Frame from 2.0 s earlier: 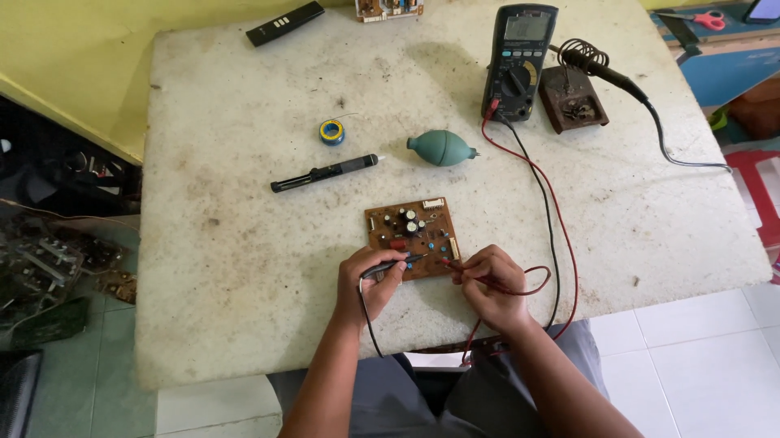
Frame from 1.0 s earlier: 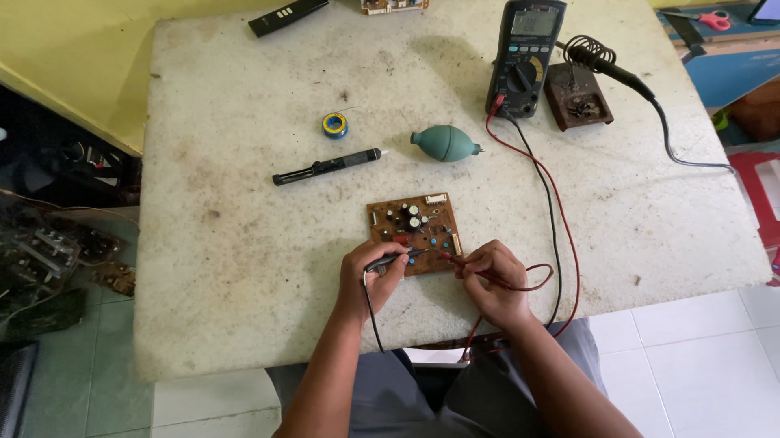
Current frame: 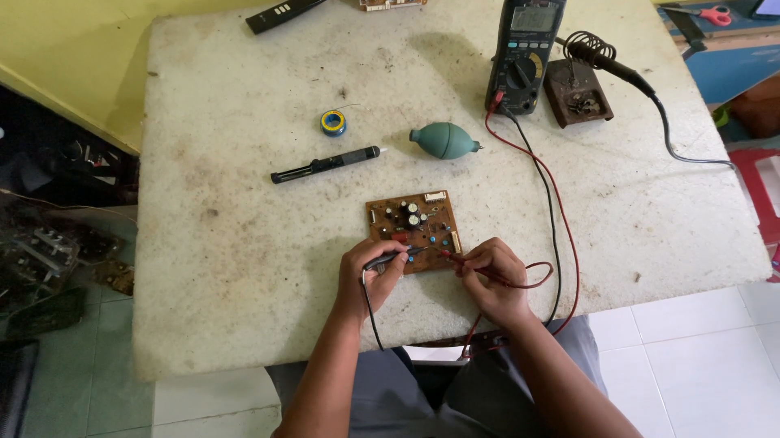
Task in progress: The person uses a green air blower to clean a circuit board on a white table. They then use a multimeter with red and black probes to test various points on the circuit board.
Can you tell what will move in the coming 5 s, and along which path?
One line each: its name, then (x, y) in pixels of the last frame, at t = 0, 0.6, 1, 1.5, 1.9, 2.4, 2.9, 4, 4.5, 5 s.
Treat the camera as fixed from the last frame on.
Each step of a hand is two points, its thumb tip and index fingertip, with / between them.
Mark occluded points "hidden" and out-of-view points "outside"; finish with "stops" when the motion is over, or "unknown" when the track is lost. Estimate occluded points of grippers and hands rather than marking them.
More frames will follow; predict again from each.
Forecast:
red multimeter probe: (470, 265) (470, 264) (471, 264) (471, 263) (483, 260) (483, 278) stops
right hand: (463, 267)/(468, 267) (464, 265)/(469, 266) (463, 265)/(469, 267) (464, 264)/(469, 265) (479, 265)/(485, 268) (480, 276)/(489, 285) (477, 276)/(484, 282) (481, 279)/(487, 284) stops

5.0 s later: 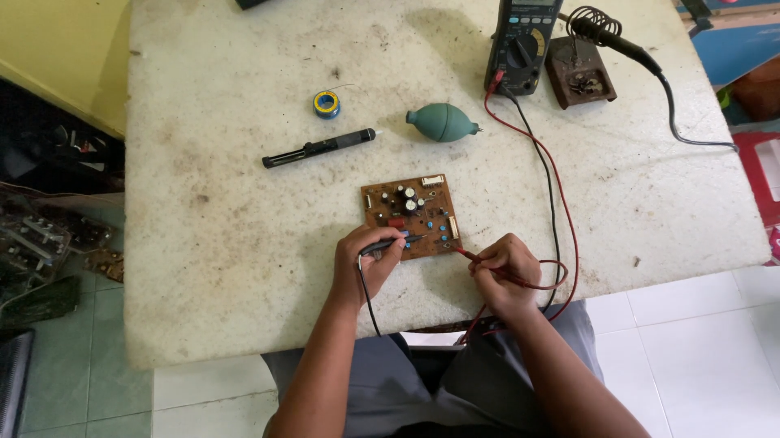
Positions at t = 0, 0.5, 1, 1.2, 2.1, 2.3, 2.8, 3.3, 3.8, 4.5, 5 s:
black multimeter probe: (380, 245) (380, 245) (380, 244) (380, 244) (352, 254) stops
left hand: (405, 243)/(402, 236) (403, 244)/(401, 238) (404, 242)/(403, 236) (402, 242)/(401, 237) (375, 247)/(377, 248) stops

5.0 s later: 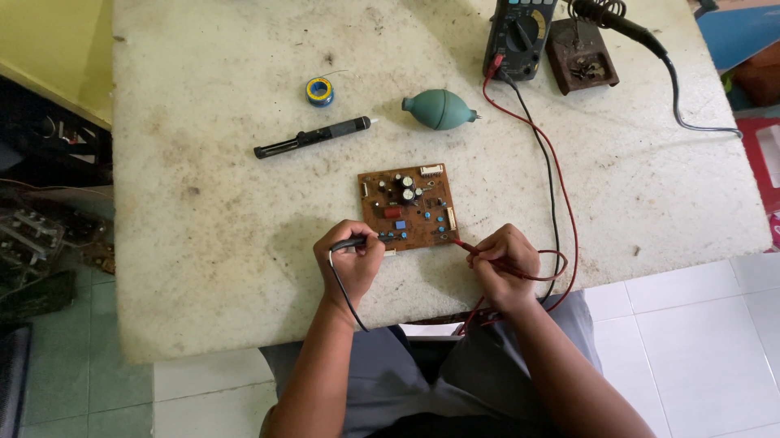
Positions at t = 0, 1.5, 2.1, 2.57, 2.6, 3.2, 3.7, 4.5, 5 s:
red multimeter probe: (483, 254) (484, 256) (483, 256) (485, 255) (485, 255) (467, 247) stops
right hand: (478, 255)/(486, 262) (479, 255)/(486, 260) (478, 255)/(486, 260) (480, 256)/(487, 262) (481, 257)/(488, 263) (455, 243)/(464, 250) stops

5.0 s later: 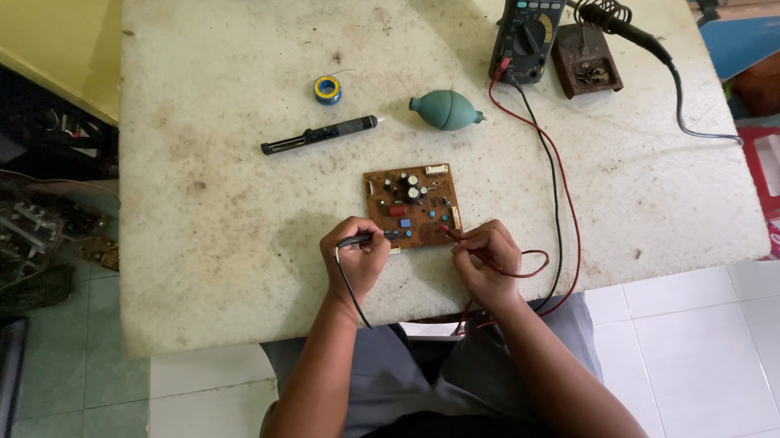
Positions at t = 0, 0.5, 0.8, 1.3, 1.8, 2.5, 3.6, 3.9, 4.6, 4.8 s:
black multimeter probe: (357, 238) (357, 239) (357, 239) (357, 239) (358, 238) (351, 228) (357, 223) stops
left hand: (380, 233)/(381, 235) (380, 233)/(381, 235) (380, 233)/(381, 235) (380, 232)/(380, 234) (380, 233)/(381, 235) (363, 219)/(362, 217) (376, 212)/(374, 209) stops

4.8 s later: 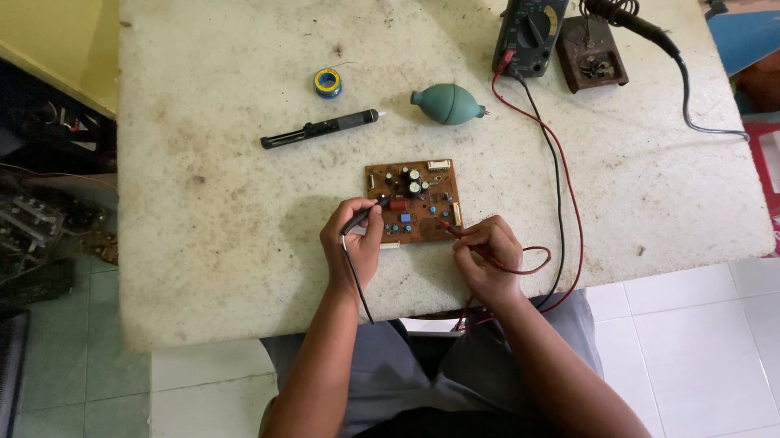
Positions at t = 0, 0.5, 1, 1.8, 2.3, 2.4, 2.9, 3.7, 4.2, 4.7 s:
red multimeter probe: (468, 242) (468, 242) (469, 229) (476, 204) stops
right hand: (459, 239)/(465, 243) (459, 240)/(464, 244) (461, 230)/(468, 229) (461, 206)/(468, 204) stops

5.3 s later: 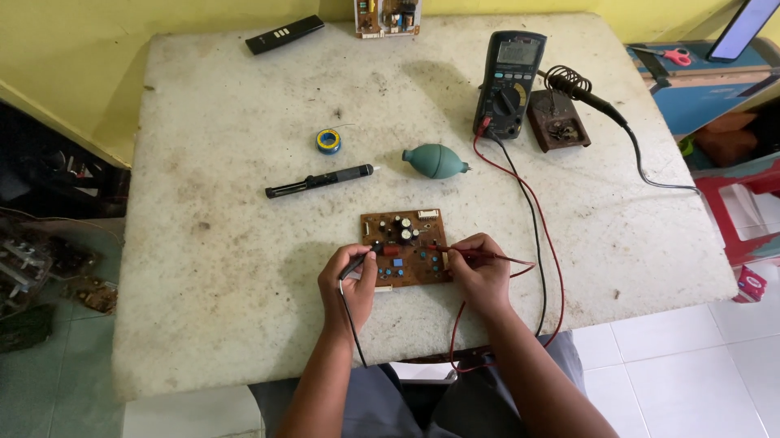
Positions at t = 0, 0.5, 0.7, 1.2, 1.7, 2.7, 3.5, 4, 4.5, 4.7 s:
black multimeter probe: (355, 262) (349, 272) (363, 279) (376, 275) stops
red multimeter probe: (464, 252) (464, 252) (464, 251) (463, 251) (462, 251) (480, 246) (478, 240) stops
left hand: (372, 254)/(372, 252) (370, 262)/(371, 261) (388, 271)/(386, 270) (396, 272)/(393, 266) stops
right hand: (450, 253)/(457, 250) (449, 252)/(455, 249) (449, 252)/(455, 248) (448, 252)/(455, 250) (449, 252)/(455, 249) (469, 244)/(478, 245) (470, 241)/(474, 240) stops

